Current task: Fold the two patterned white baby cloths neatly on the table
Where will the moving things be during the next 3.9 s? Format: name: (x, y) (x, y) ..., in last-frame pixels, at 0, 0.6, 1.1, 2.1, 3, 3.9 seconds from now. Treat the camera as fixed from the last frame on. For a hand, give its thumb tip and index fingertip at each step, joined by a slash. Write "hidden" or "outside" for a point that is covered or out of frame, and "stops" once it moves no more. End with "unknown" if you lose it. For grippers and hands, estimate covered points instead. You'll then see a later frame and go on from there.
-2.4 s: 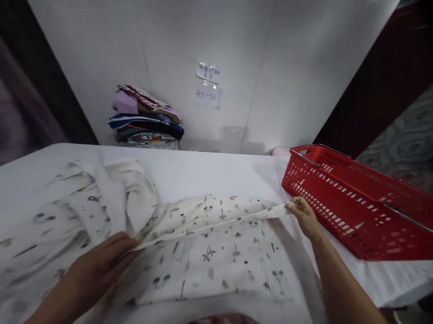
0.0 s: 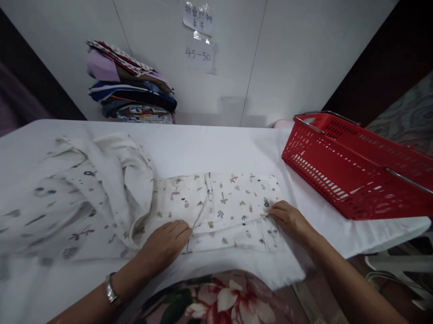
white patterned cloth: (159, 202) (159, 202) (157, 203) (155, 203) (155, 203) (168, 205)
left hand: (183, 235)/(188, 239) (186, 238)/(189, 240) (178, 237)/(195, 229) (182, 201)/(197, 191) (195, 194)/(187, 200) (217, 202)/(216, 201)
right hand: (272, 214)/(265, 215) (278, 218)/(266, 213) (285, 211)/(274, 207) (277, 175)/(276, 171) (277, 177)/(277, 172) (249, 189)/(245, 183)

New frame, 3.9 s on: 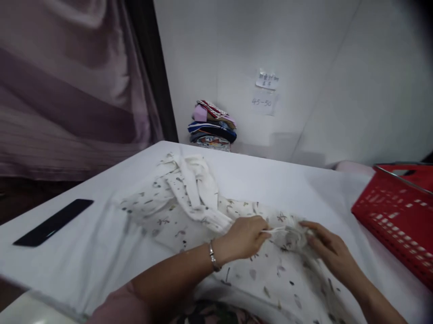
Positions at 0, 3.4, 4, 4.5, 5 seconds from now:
white patterned cloth: (223, 221) (224, 240) (228, 240) (222, 234) (211, 232)
left hand: (269, 235)/(266, 234) (172, 249)/(174, 247) (210, 258)/(210, 253) (212, 238)/(211, 242) (199, 245)/(199, 248)
right hand: (306, 235)/(300, 225) (338, 273)/(336, 264) (348, 297)/(342, 281) (346, 293)/(341, 278) (344, 283)/(339, 272)

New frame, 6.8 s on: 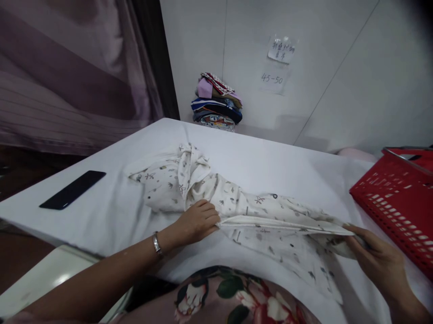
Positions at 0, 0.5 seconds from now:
left hand: (218, 227)/(219, 224) (217, 208)/(207, 207)

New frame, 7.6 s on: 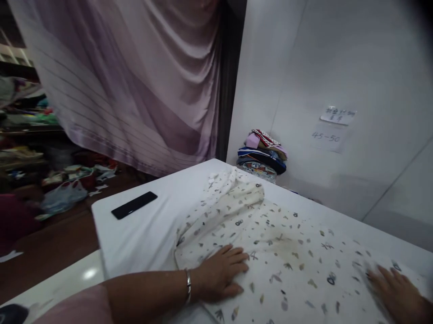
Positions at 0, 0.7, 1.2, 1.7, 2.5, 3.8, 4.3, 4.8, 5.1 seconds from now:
white patterned cloth: (281, 257) (264, 248) (245, 243) (247, 230) (240, 236) (234, 234) (234, 232) (235, 234) (239, 231)
left hand: (243, 296)/(253, 272) (208, 207)/(204, 207) (201, 201)/(203, 197) (215, 220)/(216, 219) (193, 192)/(193, 191) (191, 192)/(193, 196) (190, 190)/(192, 198) (189, 188)/(189, 199) (176, 187)/(181, 194)

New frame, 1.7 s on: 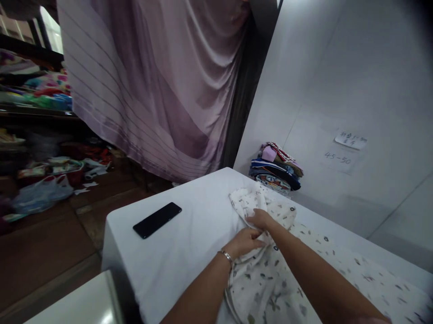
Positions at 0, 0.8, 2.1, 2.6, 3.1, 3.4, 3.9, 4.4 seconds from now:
white patterned cloth: (298, 257) (300, 266) (299, 265) (299, 263) (302, 266) (304, 262) (327, 278) (325, 286)
left hand: (262, 243)/(262, 242) (231, 208)/(228, 205) (233, 209)/(234, 212) (233, 207)/(235, 215) (232, 204)/(231, 216) (214, 200)/(218, 208) (213, 197)/(216, 203) outside
right hand: (249, 220)/(251, 216) (248, 239)/(244, 225) (246, 212)/(244, 209) (240, 220)/(234, 211) (235, 226)/(230, 211) (242, 238)/(237, 224) (293, 262)/(283, 250) (269, 239)/(261, 236)

